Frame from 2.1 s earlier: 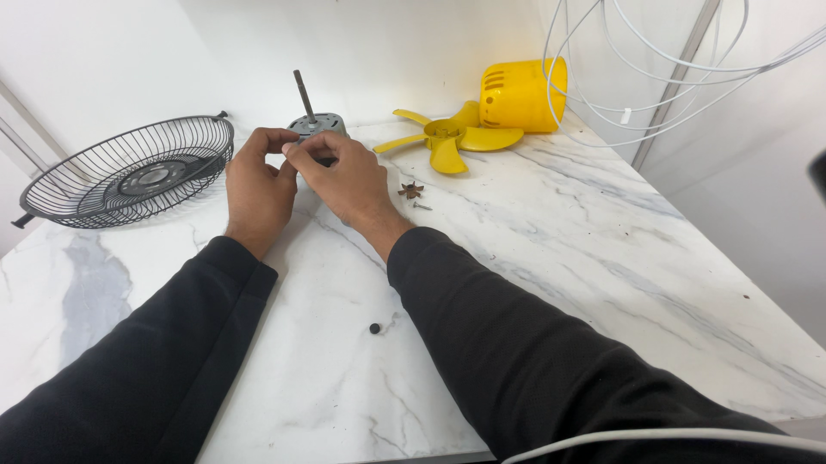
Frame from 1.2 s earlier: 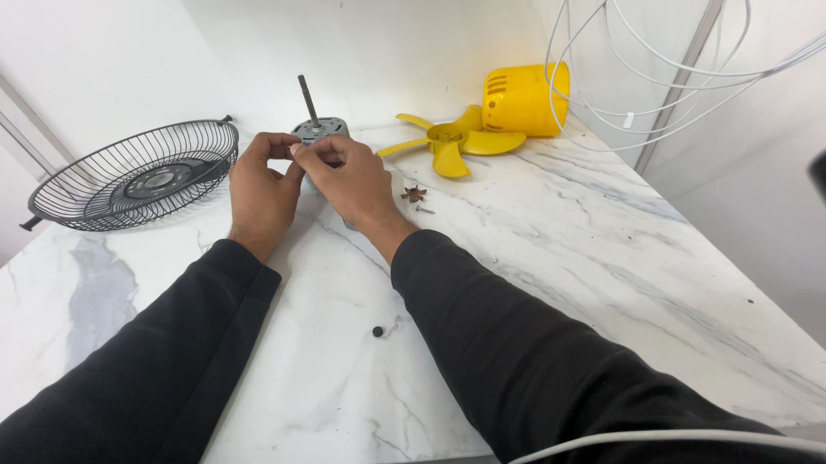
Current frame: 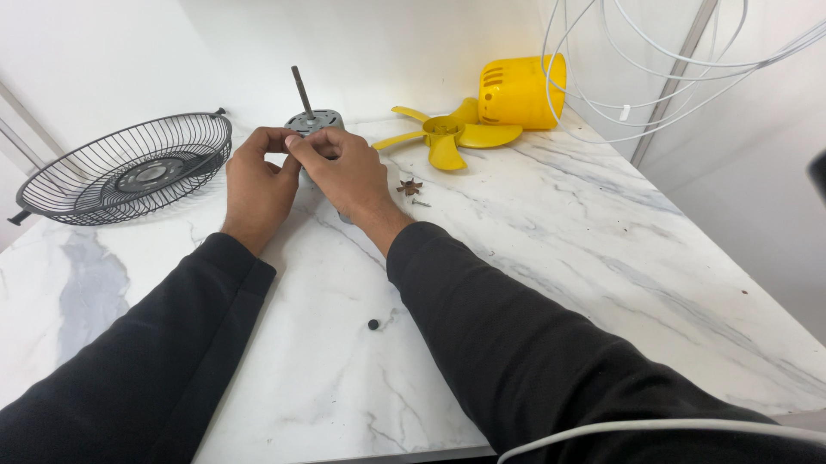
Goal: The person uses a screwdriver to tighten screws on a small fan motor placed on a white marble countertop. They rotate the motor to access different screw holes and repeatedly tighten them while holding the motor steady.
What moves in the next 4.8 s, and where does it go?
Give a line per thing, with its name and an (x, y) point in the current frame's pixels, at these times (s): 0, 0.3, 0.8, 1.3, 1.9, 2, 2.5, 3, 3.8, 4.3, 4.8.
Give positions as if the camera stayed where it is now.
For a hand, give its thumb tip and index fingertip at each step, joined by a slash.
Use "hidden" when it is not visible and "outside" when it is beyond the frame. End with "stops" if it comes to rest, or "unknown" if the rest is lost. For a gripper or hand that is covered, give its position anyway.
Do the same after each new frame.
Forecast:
red and black screwdriver: hidden hidden (346, 209) (350, 193) (344, 186) (343, 179) (359, 99) (347, 96) (351, 101) (354, 101) (359, 103)
left hand: (299, 152)/(293, 140) (297, 153)/(295, 142) (304, 159)/(298, 143) (313, 173)/(287, 154) (311, 169)/(290, 154) (310, 169)/(290, 155) (311, 169)/(291, 154) (311, 170)/(292, 157) (323, 180)/(295, 172) (314, 173)/(302, 183) (322, 175)/(298, 178)
right hand: (291, 141)/(303, 152) (303, 148)/(310, 151) (345, 141)/(343, 129) (365, 184)/(345, 180) (355, 199)/(343, 183) (352, 189)/(343, 171) (345, 112)/(360, 85) (329, 109)/(349, 81) (336, 113)/(349, 111) (338, 112)/(353, 110) (342, 111)/(358, 106)

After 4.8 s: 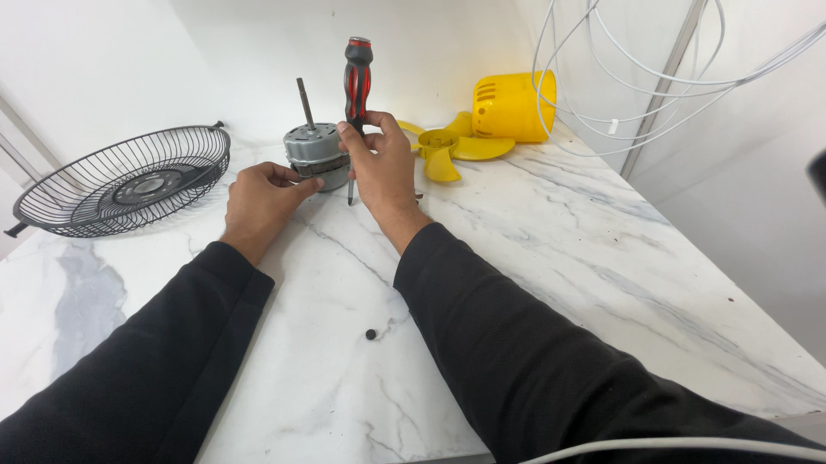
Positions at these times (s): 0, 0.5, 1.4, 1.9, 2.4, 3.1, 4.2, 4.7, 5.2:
grey metal fan motor: (318, 155) (318, 155) (309, 151) (299, 148) (292, 158) (295, 168) stops
red and black screwdriver: (355, 116) (366, 112) (381, 108) (389, 112) (384, 124) (375, 136) (379, 137) (374, 142) (376, 144)
left hand: (318, 186)/(294, 188) (324, 183)/(298, 185) (339, 181)/(281, 142) (328, 184)/(268, 129) (313, 198)/(265, 129) (307, 211)/(285, 134) (312, 182)/(290, 135) (292, 169)/(281, 159) (291, 176)/(284, 158)
right hand: (339, 124)/(355, 119) (350, 119)/(360, 119) (364, 108)/(373, 113) (382, 100)/(384, 118) (382, 107)/(374, 126) (373, 121)/(365, 141) (379, 119)/(371, 141) (375, 121)/(371, 144) (373, 125)/(373, 147)

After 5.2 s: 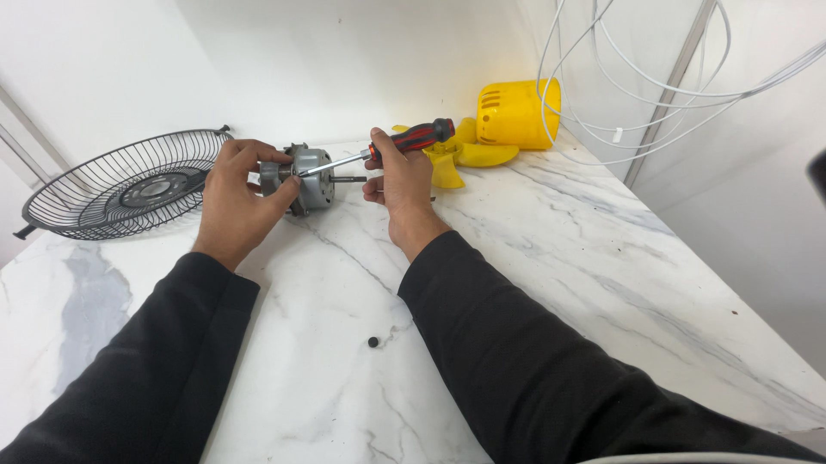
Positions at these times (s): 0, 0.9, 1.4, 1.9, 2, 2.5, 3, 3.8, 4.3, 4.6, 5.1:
red and black screwdriver: (378, 151) (382, 151) (380, 151) (379, 145) (378, 145) (381, 139) (382, 138) (379, 139) (378, 133) (381, 134) (381, 139)
left hand: (294, 182)/(286, 164) (298, 180)/(286, 169) (298, 176)/(287, 167) (306, 180)/(290, 163) (313, 188)/(292, 162) (319, 179)/(303, 153) (318, 162)/(310, 158) (308, 165)/(303, 161) stops
right hand: (376, 133)/(376, 154) (381, 134)/(381, 146) (378, 133)/(375, 151) (372, 123)/(378, 140) (369, 122)/(377, 141) (374, 123)/(374, 147) (376, 121)/(374, 148) (373, 125)/(379, 130) (367, 128)/(379, 127) (377, 130)/(385, 127) (378, 130)/(387, 126)

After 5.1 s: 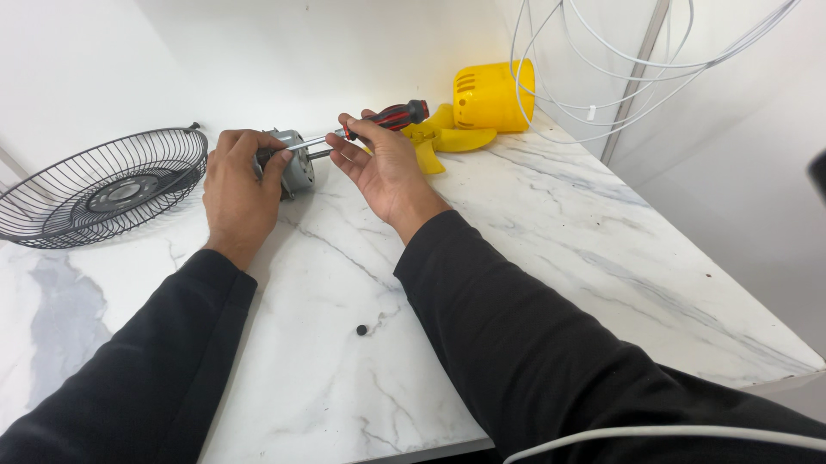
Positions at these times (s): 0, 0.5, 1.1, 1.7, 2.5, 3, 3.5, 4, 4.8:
left hand: (285, 155)/(278, 151) (283, 158)/(277, 152) (283, 167)/(251, 141) (279, 168)/(261, 147) (253, 160)/(262, 143) (244, 164)/(262, 152) (250, 169)/(263, 155) stops

